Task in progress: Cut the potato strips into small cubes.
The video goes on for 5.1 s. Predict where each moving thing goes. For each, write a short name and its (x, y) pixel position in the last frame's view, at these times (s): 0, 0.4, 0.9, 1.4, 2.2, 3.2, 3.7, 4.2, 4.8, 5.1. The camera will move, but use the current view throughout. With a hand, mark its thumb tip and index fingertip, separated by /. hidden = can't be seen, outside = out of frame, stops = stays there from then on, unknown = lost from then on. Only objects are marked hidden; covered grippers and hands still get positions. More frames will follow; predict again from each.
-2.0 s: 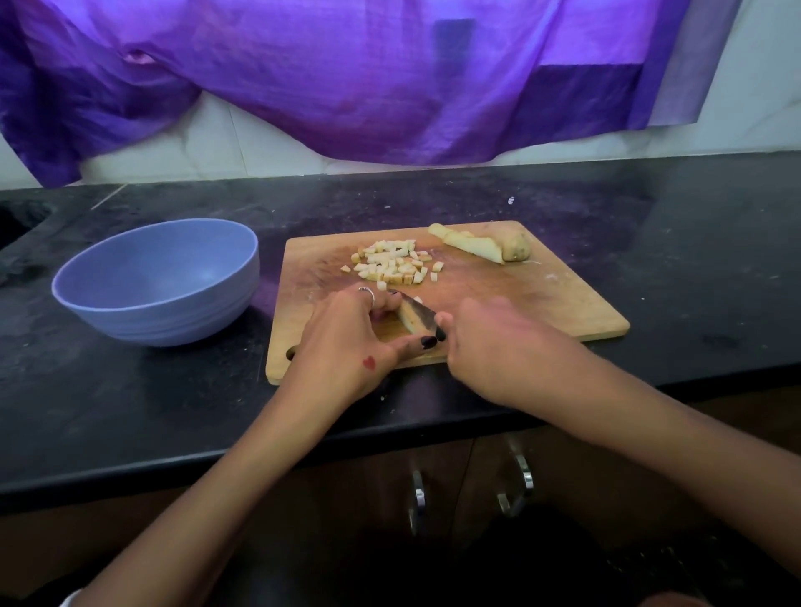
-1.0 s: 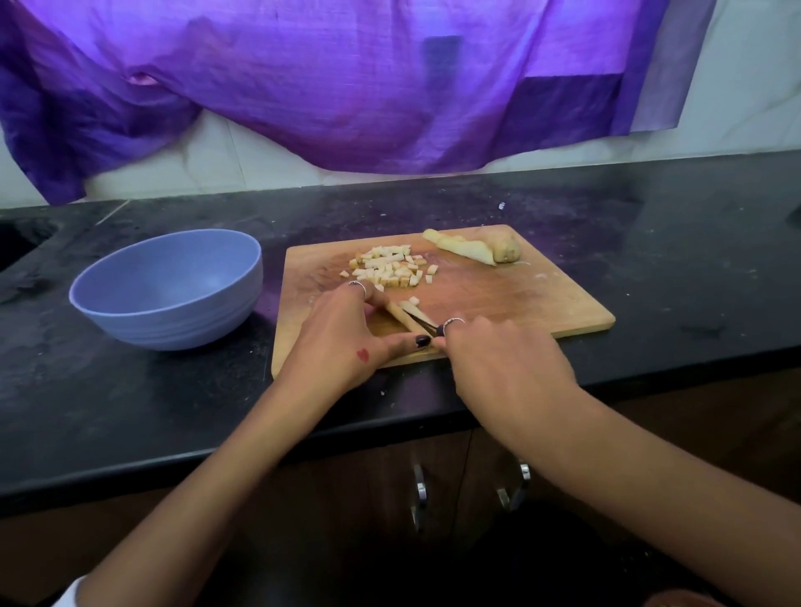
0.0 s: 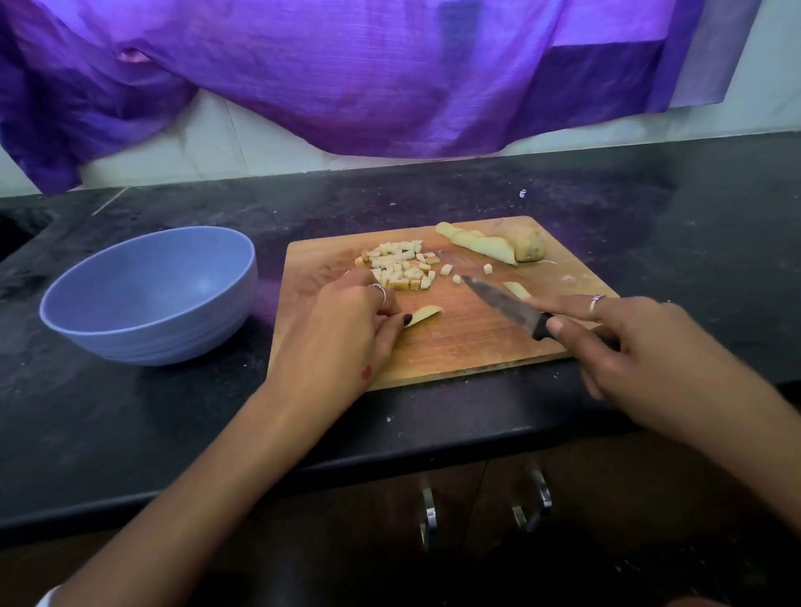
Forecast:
black-handled paring knife: (531, 320) (493, 330) (483, 329) (469, 326) (464, 326) (455, 334) (456, 335) (427, 328) (438, 336) (433, 333)
potato strip: (414, 319) (411, 326) (397, 328) (395, 329) (396, 328) (396, 329) (393, 330) stops
left hand: (407, 307)/(398, 315) (407, 322)/(408, 307) (407, 321)/(394, 295) (395, 327)/(392, 309) (395, 324)/(386, 323) (399, 326)/(389, 327) (396, 326)/(389, 330) (399, 326)/(394, 330) (397, 326)/(383, 324) (393, 331)/(384, 331)
right hand: (545, 315)/(516, 308) (504, 327)/(488, 326) (494, 322)/(496, 347) (477, 316)/(450, 297) (480, 328)/(440, 289) (469, 330)/(427, 291) (481, 334)/(433, 289) (450, 324)/(401, 278) (452, 331)/(411, 286) (451, 330)/(406, 288)

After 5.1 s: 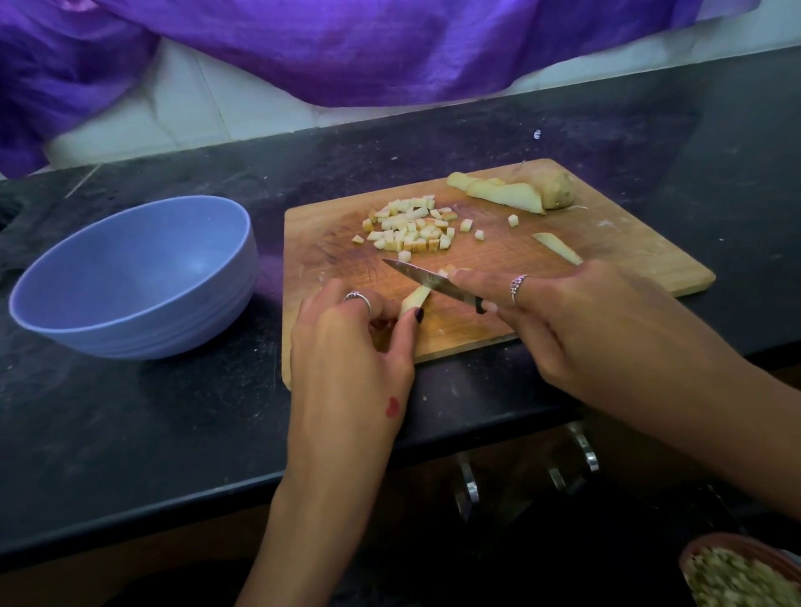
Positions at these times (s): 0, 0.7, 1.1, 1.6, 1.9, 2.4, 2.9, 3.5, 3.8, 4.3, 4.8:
black-handled paring knife: (468, 298) (475, 304) (441, 299) (461, 313) (436, 303) (448, 313) (467, 308) (445, 303) (463, 310) (441, 308) (459, 316)
left hand: (418, 299)/(406, 300) (420, 293)/(409, 299) (419, 296)/(409, 307) (420, 305)/(401, 281) (410, 316)/(403, 307) (414, 315)/(408, 331) (415, 305)/(409, 323) (415, 314)/(414, 328) (414, 312)/(414, 326) (416, 314)/(415, 328) (415, 311)/(417, 314)
right hand: (489, 293)/(431, 248) (489, 300)/(434, 251) (466, 305)/(410, 252) (469, 312)/(421, 257) (457, 306)/(400, 243) (475, 342)/(421, 267) (475, 310)/(441, 276) (471, 321)/(416, 248) (477, 312)/(428, 246) (471, 327)/(414, 257) (470, 334)/(423, 260)

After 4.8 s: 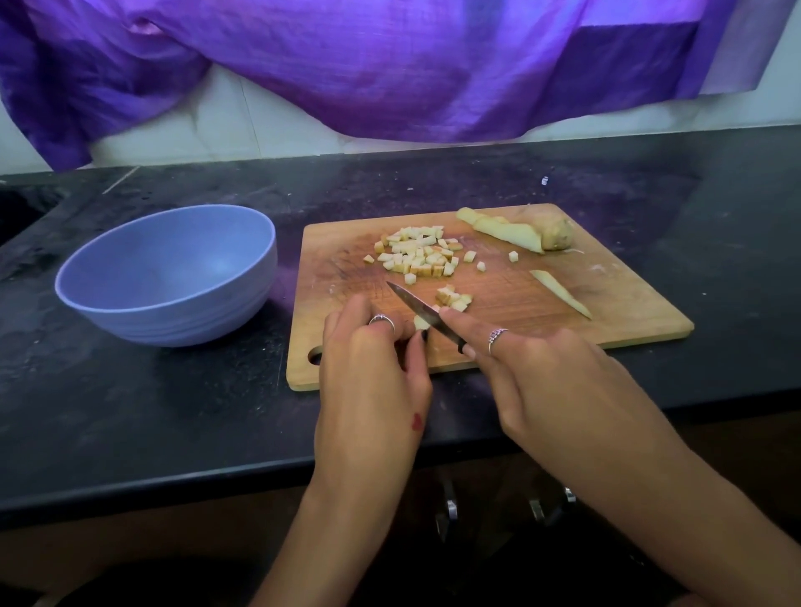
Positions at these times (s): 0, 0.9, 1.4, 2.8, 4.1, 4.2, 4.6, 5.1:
black-handled paring knife: (454, 337) (450, 339) (449, 332) (543, 319) (608, 221) (611, 221) (633, 217) (514, 328)
thin potato strip: (561, 292) (561, 292) (561, 292) (561, 292) (566, 294) (567, 299) (540, 293) (441, 317)
left hand: (415, 328)/(417, 332) (417, 323)/(423, 334) (419, 323)/(424, 323) (394, 260)/(394, 255) (534, 279)/(573, 268) (531, 286)/(553, 292) (521, 282)/(519, 289) (433, 308)/(421, 308)
right hand: (463, 354)/(427, 283) (456, 344)/(418, 284) (454, 336)/(425, 295) (578, 323)/(564, 323) (623, 233)/(614, 230) (629, 234)/(620, 230) (647, 239)/(642, 212) (530, 355)/(500, 302)

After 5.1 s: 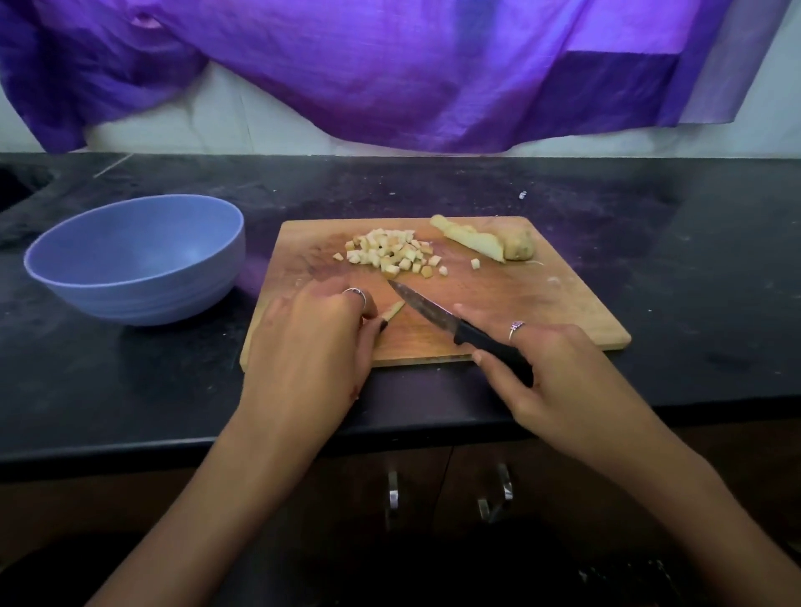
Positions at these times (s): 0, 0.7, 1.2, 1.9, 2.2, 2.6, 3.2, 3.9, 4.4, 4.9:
black-handled paring knife: (459, 328) (432, 323) (441, 331) (440, 331) (423, 325) (438, 326) (428, 333) (410, 327) (428, 334) (403, 332)
thin potato strip: (390, 313) (383, 319) (383, 320) (384, 317) (381, 317) (381, 318) (378, 317) (379, 316) (376, 321) (373, 320)
left hand: (383, 305)/(375, 304) (365, 328)/(355, 340) (367, 326)/(361, 339) (370, 321)/(364, 337) (372, 321)/(367, 336) (374, 320)/(368, 333) (374, 318)/(368, 333) (371, 316)/(363, 331) (366, 318)/(362, 321) (369, 318)/(364, 330)
right hand: (472, 355)/(447, 303) (438, 341)/(411, 303) (454, 354)/(427, 314) (453, 354)/(424, 312) (428, 334)/(405, 299) (446, 344)/(418, 305) (436, 346)/(414, 313) (413, 331)/(393, 287) (434, 345)/(417, 304) (397, 334)/(386, 298)

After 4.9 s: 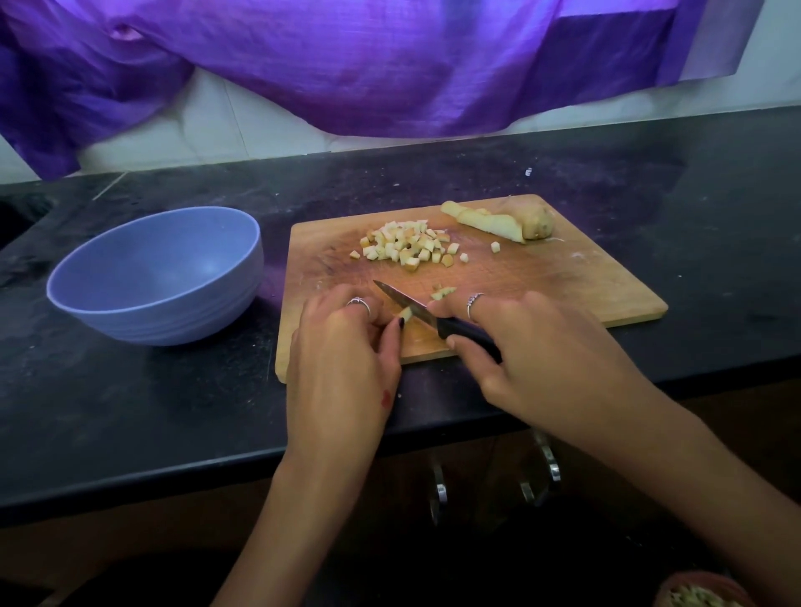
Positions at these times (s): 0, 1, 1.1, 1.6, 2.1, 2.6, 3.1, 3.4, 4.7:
black-handled paring knife: (439, 324) (450, 336) (452, 328) (419, 327) (432, 340) (414, 331) (538, 319) (456, 268) (582, 193)
left hand: (399, 314)/(395, 326) (398, 313)/(396, 327) (394, 314)/(395, 319) (390, 320)/(395, 321) (383, 322)/(389, 313) (383, 326)/(388, 330) (357, 267)/(372, 259) (345, 259)/(358, 253) (473, 218)/(492, 180)
right hand: (434, 327)/(417, 291) (447, 336)/(426, 287) (453, 333)/(431, 285) (416, 333)/(394, 290) (433, 347)/(412, 299) (426, 354)/(394, 305) (571, 321)/(534, 298) (473, 265)/(452, 253) (591, 209)/(586, 203)

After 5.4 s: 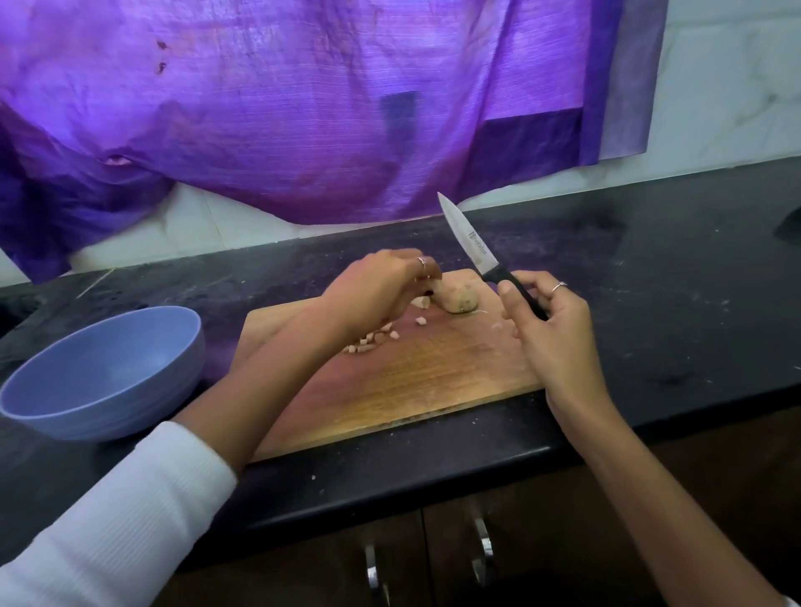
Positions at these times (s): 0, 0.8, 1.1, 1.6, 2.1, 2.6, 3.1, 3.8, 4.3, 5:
black-handled paring knife: (493, 272) (394, 332) (356, 368) (334, 377) (323, 375) (399, 395) (347, 397) (433, 371) (355, 391) (316, 380)
long potato slice: (422, 298) (333, 396) (312, 390) (321, 390) (319, 391) (315, 390) (316, 396) (322, 389) (305, 392) (310, 389)
narrow potato strip: hidden hidden hidden hidden hidden hidden (320, 385) (370, 351) (354, 353) (354, 353)
left hand: (426, 286)/(436, 281) (338, 395)/(333, 389) (313, 395)/(294, 381) (314, 409)/(299, 398) (318, 404)/(298, 410) (327, 385)/(304, 378) (322, 399)/(303, 393) (330, 383)/(314, 386) (305, 397)/(301, 387) (302, 401)/(293, 412)
right hand: (503, 282)/(499, 276) (401, 346)/(384, 318) (357, 372)/(379, 389) (326, 374)/(326, 366) (308, 372)/(298, 365) (389, 392)/(368, 388) (367, 398)/(315, 367) (436, 379)/(429, 378) (360, 389)/(335, 373) (323, 379)/(306, 360)

